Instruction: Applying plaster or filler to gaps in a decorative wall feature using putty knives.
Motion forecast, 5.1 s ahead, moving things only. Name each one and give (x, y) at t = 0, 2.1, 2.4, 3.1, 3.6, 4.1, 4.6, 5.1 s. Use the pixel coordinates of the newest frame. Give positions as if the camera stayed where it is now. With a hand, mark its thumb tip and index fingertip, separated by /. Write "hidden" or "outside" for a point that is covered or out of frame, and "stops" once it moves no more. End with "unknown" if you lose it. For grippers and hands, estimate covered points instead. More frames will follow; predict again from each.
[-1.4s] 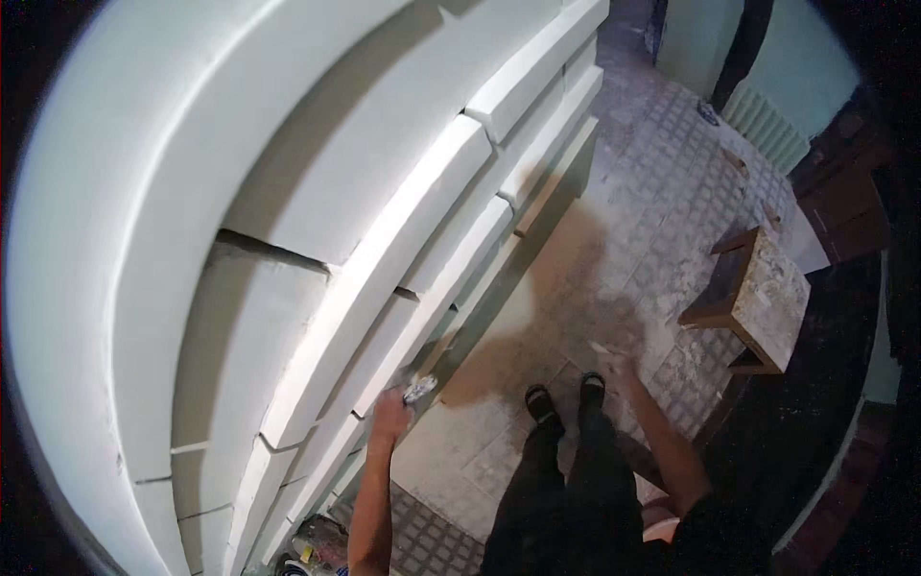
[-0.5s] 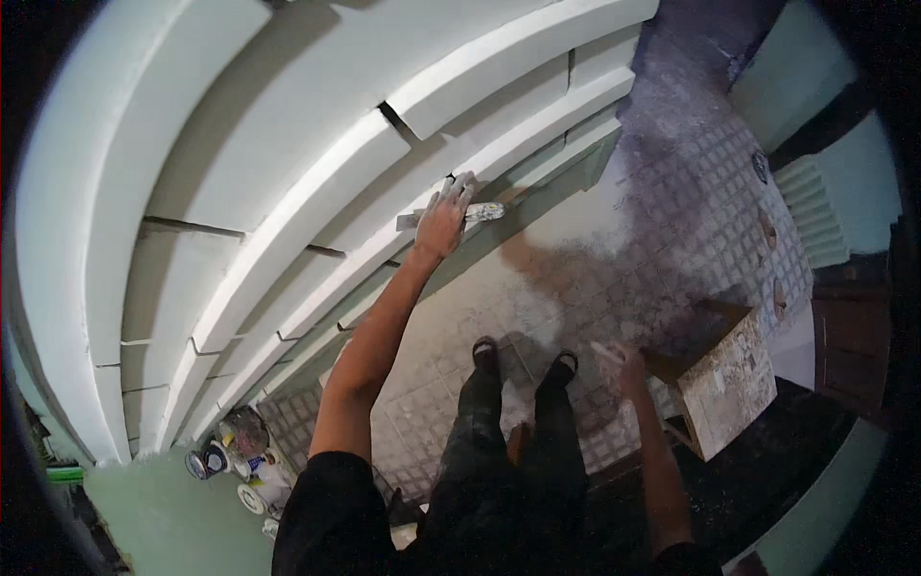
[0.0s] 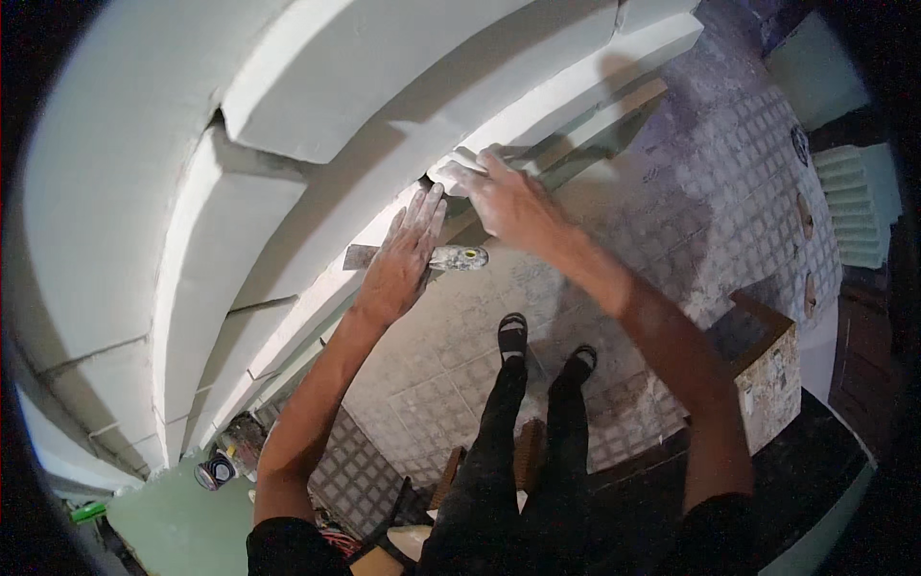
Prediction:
plaster-covered putty knife: (432, 258) (436, 268) (433, 267) (422, 271) (423, 270) (419, 288) (404, 294) (399, 292)
folded piece of sandpaper: (455, 171) (600, 86) (666, 57) (535, 105) (487, 148) (508, 128) (562, 102) (549, 109)
left hand: (425, 261)/(445, 206) (427, 266)/(451, 229) (422, 269)/(449, 236) (424, 266)/(444, 238) (418, 268)/(443, 240) (411, 278)/(429, 253) (393, 292)/(408, 268) (383, 291)/(404, 263)
right hand: (497, 180)/(477, 156) (578, 114)/(568, 87) (589, 102)/(591, 96) (599, 96)/(595, 82) (524, 150)/(516, 130) (509, 161)/(507, 133) (532, 156)/(524, 129) (512, 176)/(511, 159)

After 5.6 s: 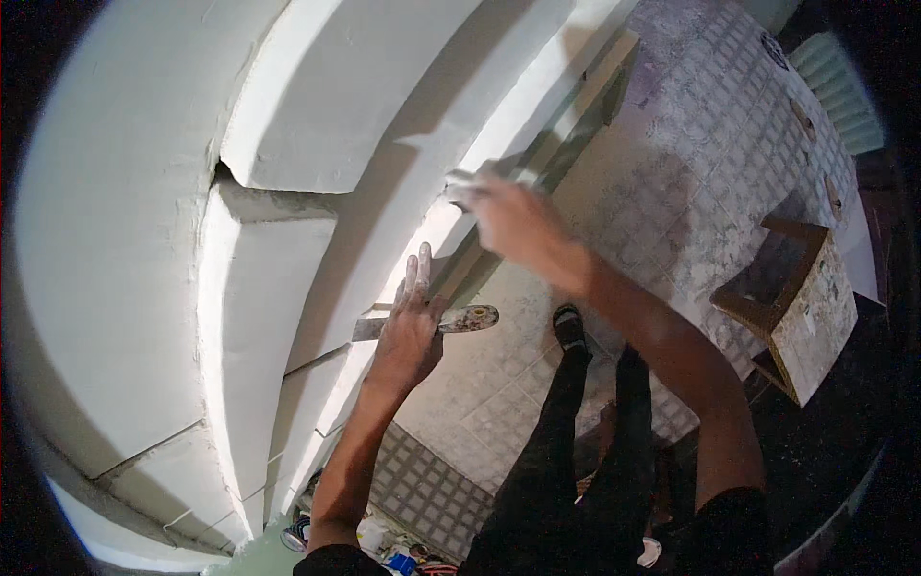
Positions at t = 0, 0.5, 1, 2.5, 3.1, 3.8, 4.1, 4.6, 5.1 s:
plaster-covered putty knife: (442, 321) (450, 325) (462, 321) (492, 277) (476, 289) (492, 277) (493, 279) (498, 273) (504, 269)
folded piece of sandpaper: (463, 187) (551, 90) (618, 18) (609, 11) (595, 5) outside outside outside outside
left hand: (432, 315)/(439, 298) (440, 318)/(447, 306) (447, 324)/(462, 290) (479, 301)/(483, 263) (467, 306)/(475, 282) (485, 293)/(494, 269) (485, 291)/(494, 271) (496, 292)/(501, 263) (491, 287)/(500, 261)
right hand: (485, 204)/(462, 191) (572, 89)/(564, 73) (603, 67)/(604, 60) (618, 31)/(603, 15) (609, 22)/(583, 6) (646, 6)/outside outside (652, 2)/outside (662, 0)/outside

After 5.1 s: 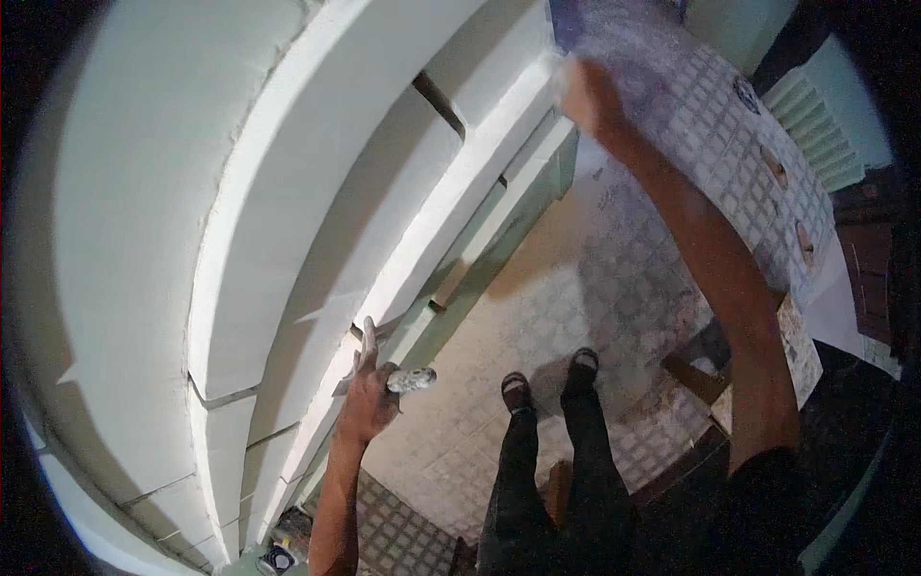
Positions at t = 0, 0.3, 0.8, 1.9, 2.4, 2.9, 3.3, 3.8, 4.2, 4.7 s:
plaster-covered putty knife: (397, 382) (387, 388) (394, 384) (359, 435) (359, 434) (367, 414) (335, 466) (248, 445) (259, 447) (259, 454)
folded piece of sandpaper: (561, 72) (490, 130) (509, 105) (392, 266) (361, 326) (455, 302) (645, 357) (212, 363) (261, 272) (342, 93)
left hand: (387, 397)/(394, 376) (379, 397)/(387, 378) (384, 395)/(392, 377) (345, 442)/(348, 426) (350, 439)/(353, 428) (362, 424)/(360, 411) (342, 480)/(318, 457) (252, 442)/(194, 402) (267, 445)/(209, 396) (262, 461)/(213, 401)
right hand: (567, 89)/(563, 82) (525, 130)/(516, 121) (506, 144)/(492, 124) (408, 291)/(386, 271) (381, 345)/(367, 331) (459, 317)/(461, 304) (640, 365)/(641, 345) (229, 378)/(212, 351) (280, 287)/(268, 259) (326, 165)/(322, 141)

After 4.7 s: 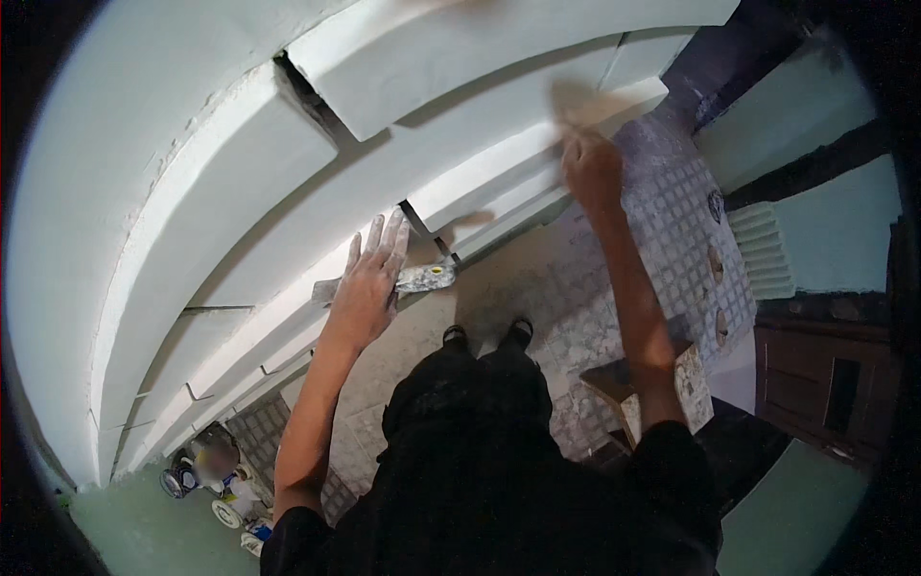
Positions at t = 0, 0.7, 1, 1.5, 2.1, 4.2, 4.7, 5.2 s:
plaster-covered putty knife: (403, 281) (444, 265) (446, 265) (439, 268) (452, 261) (429, 484) (391, 499) (350, 533)
folded piece of sandpaper: (571, 132) (558, 131) (586, 116) (648, 88) (661, 105) (373, 331) (304, 383) (326, 403)
left hand: (380, 294)/(405, 226) (420, 266)/(444, 208) (420, 271)/(444, 218) (421, 278)/(443, 236) (428, 279)/(448, 234) (434, 482)/(442, 484) (395, 498)/(401, 498) (352, 531)/(348, 531)
right hand: (547, 152)/(545, 140) (557, 146)/(555, 139) (585, 135)/(583, 118) (642, 95)/(637, 94) (657, 104)/(655, 97) (376, 339)/(377, 334) (311, 390)/(308, 392) (322, 412)/(328, 405)

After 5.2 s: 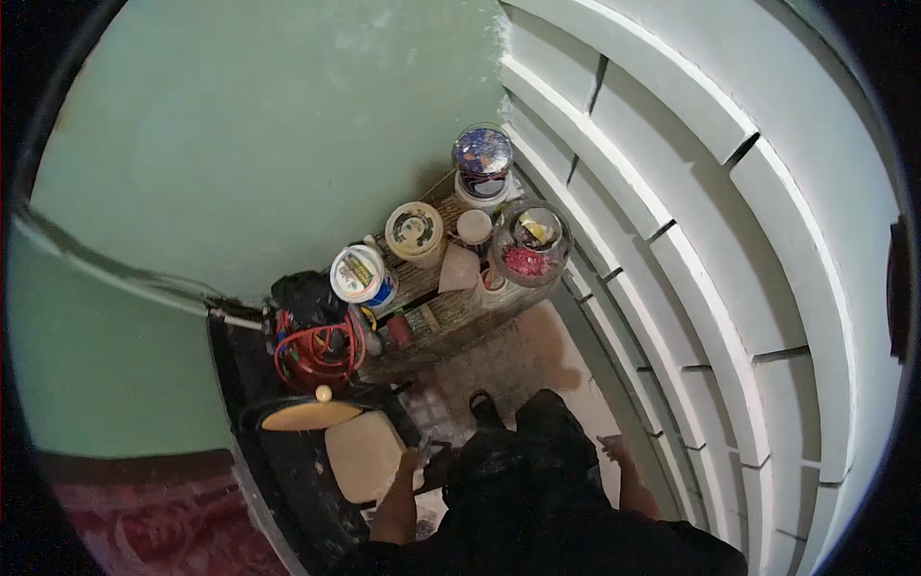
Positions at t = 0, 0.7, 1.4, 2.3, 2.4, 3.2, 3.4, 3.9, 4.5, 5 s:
plaster-covered putty knife: (423, 449) (562, 266) (625, 223) (664, 231) (663, 232) (672, 249) stops
folded piece of sandpaper: (609, 442) (578, 261) (584, 213) (616, 181) (618, 182) (580, 135) (616, 180) (566, 121) (550, 104) (564, 115)
left hand: (436, 460)/(420, 439) (573, 270)/(576, 270) (583, 234)/(579, 221) (611, 188)/(608, 172) (612, 189)/(609, 174) (578, 152)/(590, 143) (598, 187)/(613, 179) (561, 129)/(566, 120) (547, 112)/(556, 103) (558, 121)/(567, 112)
right hand: (601, 439)/(600, 436) (580, 272)/(584, 253) (620, 214)/(625, 222) (656, 238)/(660, 197) (656, 236)/(659, 195) (652, 241)/(648, 199) stops

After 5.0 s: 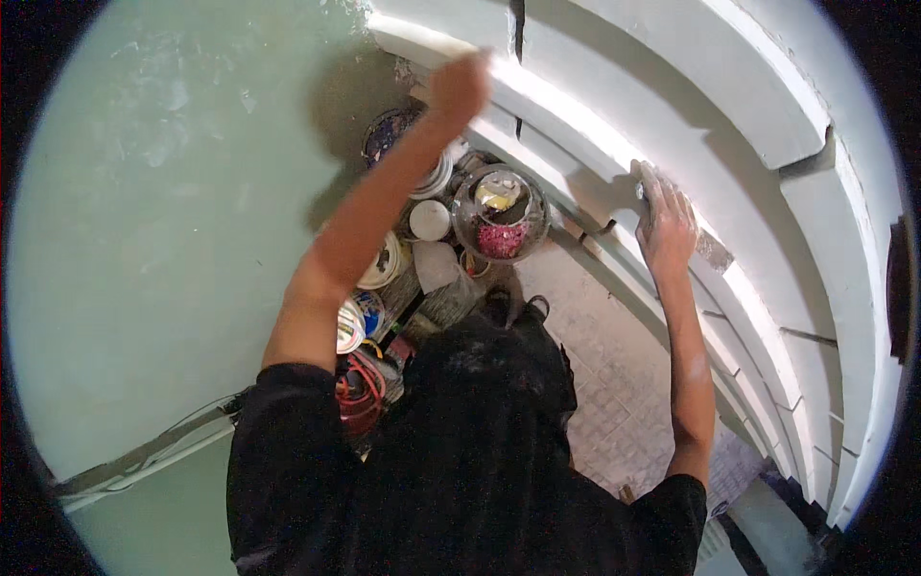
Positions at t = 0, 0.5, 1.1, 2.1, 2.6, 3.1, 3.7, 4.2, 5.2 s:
plaster-covered putty knife: (685, 228) (682, 223) (683, 226) (688, 230) (683, 224) (603, 149) (602, 147) (591, 146) (591, 144)
folded piece of sandpaper: (484, 60) (516, 79) (551, 95) (531, 85) (508, 85) (490, 63) (422, 42) (441, 44) (374, 20)
left hand: (478, 72)/(486, 54) (533, 100)/(523, 88) (562, 129)/(565, 111) (513, 116)/(534, 102) (484, 93)/(505, 70) (481, 74)/(499, 58) (418, 58)/(427, 43) (429, 61)/(443, 43) (373, 40)/(381, 30)
right hand: (653, 215)/(643, 166) (646, 211)/(638, 161) (646, 214)/(639, 167) (658, 217)/(645, 169) (654, 211)/(640, 165) (558, 133)/(530, 77) (563, 149)/(535, 91) (549, 137)/(520, 83) (548, 138)/(523, 85)

